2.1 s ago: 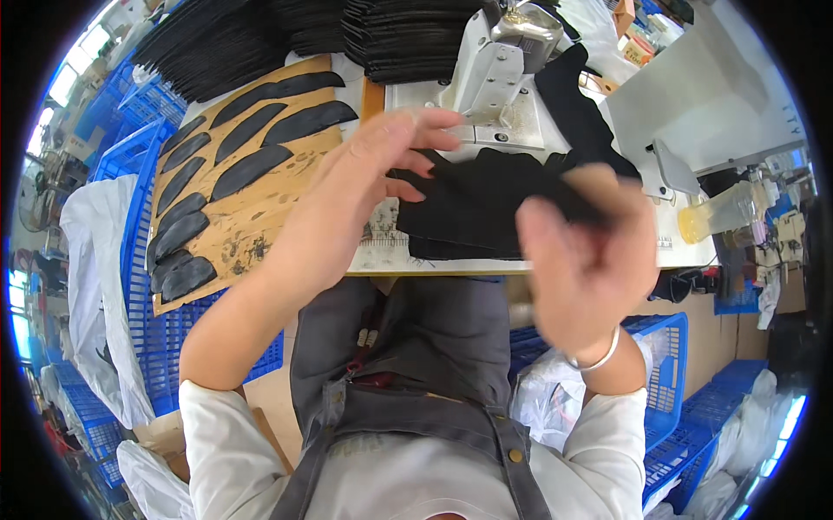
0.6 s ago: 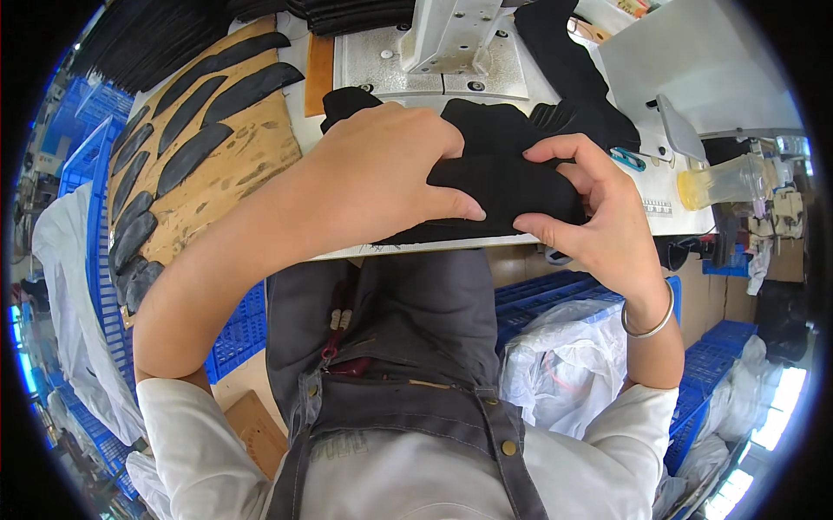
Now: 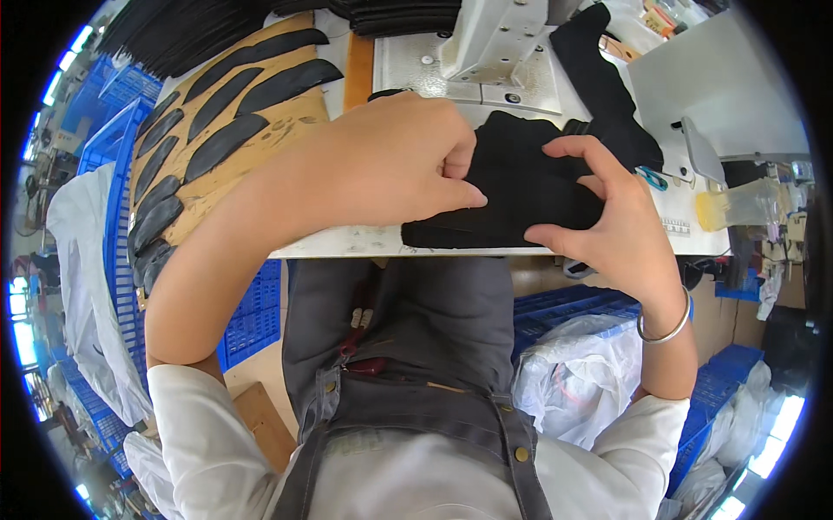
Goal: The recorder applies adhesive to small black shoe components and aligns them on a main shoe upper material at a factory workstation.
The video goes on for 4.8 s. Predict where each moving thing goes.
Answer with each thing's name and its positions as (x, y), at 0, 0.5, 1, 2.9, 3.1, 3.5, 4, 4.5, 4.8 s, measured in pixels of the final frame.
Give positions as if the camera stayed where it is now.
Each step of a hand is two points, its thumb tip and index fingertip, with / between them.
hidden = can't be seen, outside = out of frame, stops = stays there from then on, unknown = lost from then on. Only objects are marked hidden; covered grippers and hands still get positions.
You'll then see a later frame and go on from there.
black shoe upper panel: (501, 159) (501, 159) (501, 159) (501, 159) (501, 159) (501, 159) (501, 159) (508, 144) (528, 147)
small curved black shoe piece: (527, 198) (521, 202) (520, 201) (522, 182) (522, 182) (522, 182) (522, 182) (540, 173) (562, 181)
left hand: (477, 200)/(429, 177) (471, 201)/(430, 182) (437, 214)/(451, 112) (473, 282)/(549, 229) (500, 264)/(537, 123) (475, 245)/(479, 118) (454, 272)/(435, 158) (394, 238)/(384, 159) (406, 208)/(399, 156)
right hand: (538, 229)/(556, 155) (539, 232)/(554, 157) (539, 229)/(553, 155) (589, 252)/(609, 213) (563, 255)/(574, 174) (557, 226)/(564, 148) (587, 178)/(603, 121) (595, 142)/(598, 85) (597, 115)/(587, 94)

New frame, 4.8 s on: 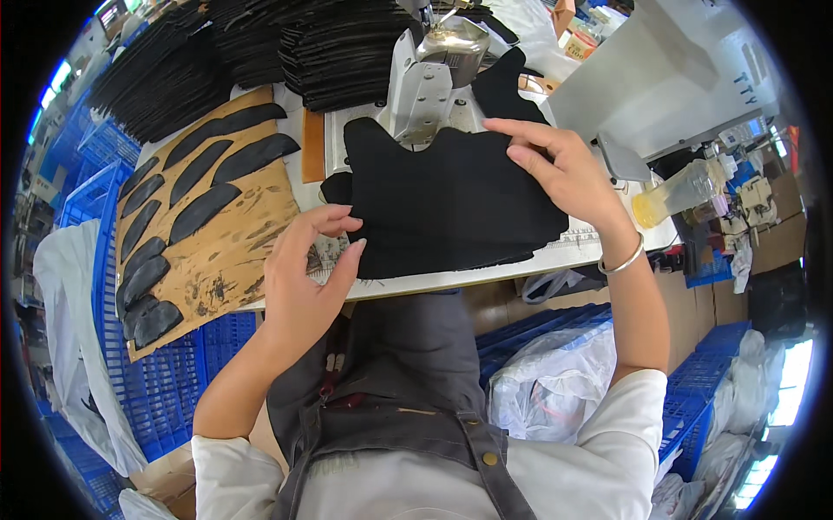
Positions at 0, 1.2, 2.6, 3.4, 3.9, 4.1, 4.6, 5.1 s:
black shoe upper panel: (449, 192) (523, 125) stops
small curved black shoe piece: (255, 156) (256, 147) (477, 218) (485, 224) (474, 228) (471, 227) (474, 219) (497, 225)
left hand: (357, 255)/(347, 214) (280, 150)/(283, 125) (454, 232)/(421, 212) (461, 237)/(430, 208) (436, 227)/(405, 216) (434, 228)/(403, 219) (419, 269)/(456, 189) (458, 307)/(484, 204)
right hand: (506, 153)/(497, 136) (546, 107)/(554, 84) (492, 247)/(504, 229) (498, 248)/(514, 228) (492, 252)/(516, 215) (491, 252)/(515, 214) (484, 243)/(507, 206) (511, 222)/(529, 232)

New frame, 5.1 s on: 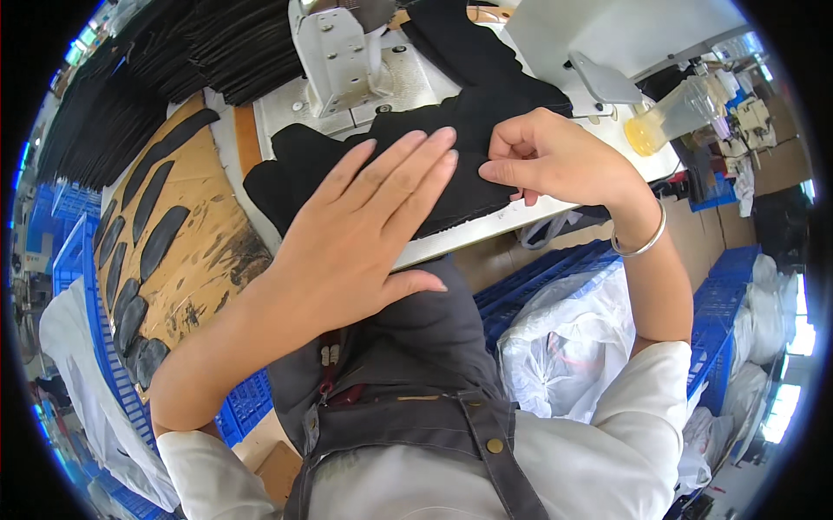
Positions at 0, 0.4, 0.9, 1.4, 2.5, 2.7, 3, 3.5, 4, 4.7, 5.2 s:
small curved black shoe piece: (462, 182) (479, 186) (460, 185) stops
left hand: (434, 286)/(440, 160) (434, 290)/(462, 173) (452, 273)/(470, 144) (454, 266)/(467, 141) (458, 245)/(475, 130) (430, 258)/(447, 155) (423, 268)/(443, 174) (418, 276)/(448, 195) (419, 277)/(448, 190) (413, 280)/(444, 182) (413, 282)/(443, 178)
right hand: (482, 174)/(507, 181) (496, 188)/(523, 191) (526, 171)/(533, 174) (513, 156)/(526, 136) (523, 155)/(531, 140) (498, 174)/(510, 156) (491, 177)/(501, 168) (496, 175)/(504, 172) (488, 164)/(485, 139) (484, 169)/(472, 137) (506, 169)/(501, 133)

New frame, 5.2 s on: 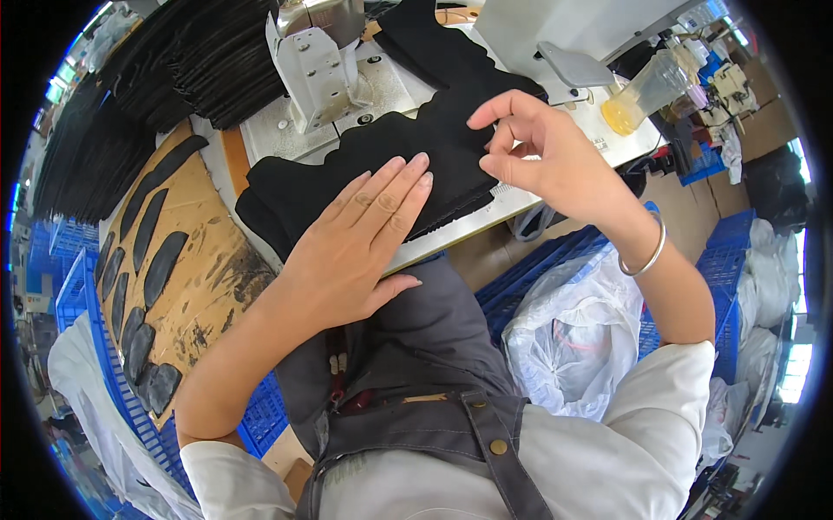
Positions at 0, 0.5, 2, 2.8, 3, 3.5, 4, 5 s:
black shoe upper panel: (375, 169) (375, 169) (375, 169) (501, 34) (459, 51) (456, 62) stops
small curved black shoe piece: (163, 266) (163, 266) (163, 266) (163, 266) (163, 266) (169, 246) (151, 244) (394, 194)
left hand: (410, 282)/(427, 178) (408, 285)/(433, 194) (457, 253)/(482, 166) (210, 202)/(210, 186) (166, 216)/(163, 209) (176, 243)/(178, 227) (116, 223)/(133, 160) (379, 223)/(334, 230)
right hand: (487, 163)/(478, 130) (485, 173)/(476, 145) (486, 147)/(493, 143) (524, 77)/(516, 68) (498, 74)/(488, 76) (531, 96)/(522, 97) (418, 172)/(423, 108) (424, 206)/(426, 186)

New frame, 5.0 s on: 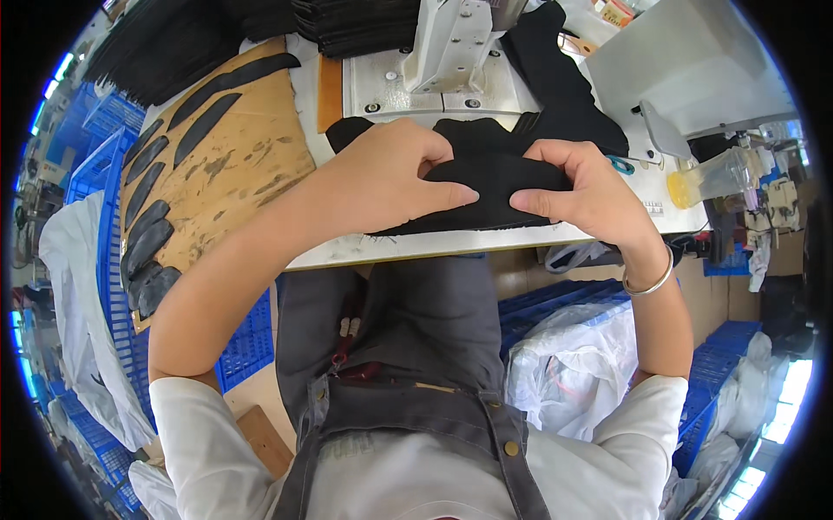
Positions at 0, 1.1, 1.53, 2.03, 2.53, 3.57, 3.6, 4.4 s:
small curved black shoe piece: (501, 179) (486, 189) (479, 190) (470, 192) (500, 191) (512, 194) stops
left hand: (467, 201)/(420, 192) (454, 202)/(404, 188) (434, 210)/(396, 198) (391, 231)/(397, 178) (453, 249)/(486, 150) (480, 274)/(528, 201) (479, 274)/(528, 202) (464, 266)/(535, 213)
right hand: (513, 202)/(515, 185) (497, 220)/(515, 170) (506, 215)/(526, 177) (499, 219)/(513, 170) (528, 183)/(545, 187) (540, 196)/(562, 201) (540, 196)/(561, 201) (564, 184)/(582, 157)

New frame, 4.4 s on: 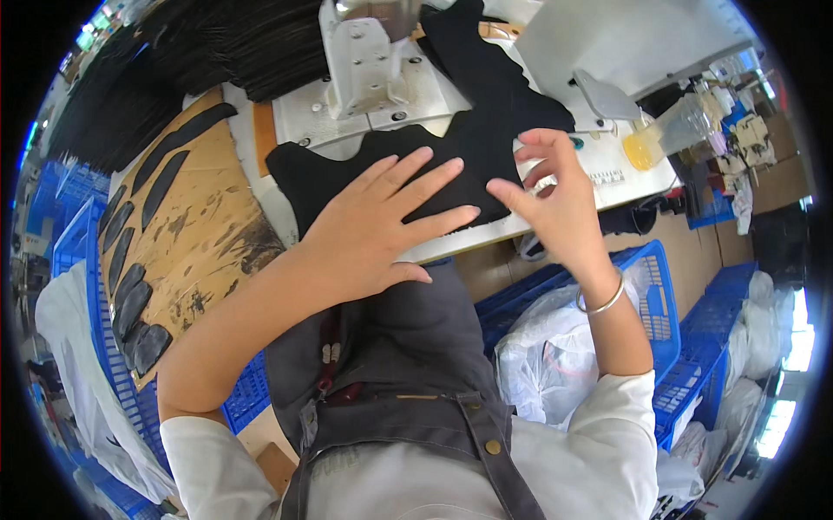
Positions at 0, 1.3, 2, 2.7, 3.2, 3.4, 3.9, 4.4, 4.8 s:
black shoe upper panel: (397, 175) (512, 50) (446, 65) stops
small curved black shoe piece: (207, 120) (213, 119) (131, 119) (148, 169) (70, 204) (88, 218) (102, 217) (110, 215) (121, 211)
small curved black shoe piece: (154, 160) hidden hidden (225, 205) (179, 163) (232, 168) (240, 200) (231, 218) (228, 232)
left hand: (418, 278)/(475, 213) (217, 125)/(216, 103) (110, 115)/(118, 118) (119, 159)/(150, 140) (53, 202)/(61, 186) (72, 215)/(73, 195) (90, 214)/(87, 191) (101, 215)/(95, 197) (109, 209)/(104, 189)
right hand: (502, 176)/(518, 144) (583, 84)/(574, 50) (472, 102)/(456, 64) (243, 200)/(231, 156) (244, 196)/(236, 164) (248, 196)/(253, 169) (262, 225)/(261, 195) (266, 256)/(240, 206) (287, 254)/(238, 224)

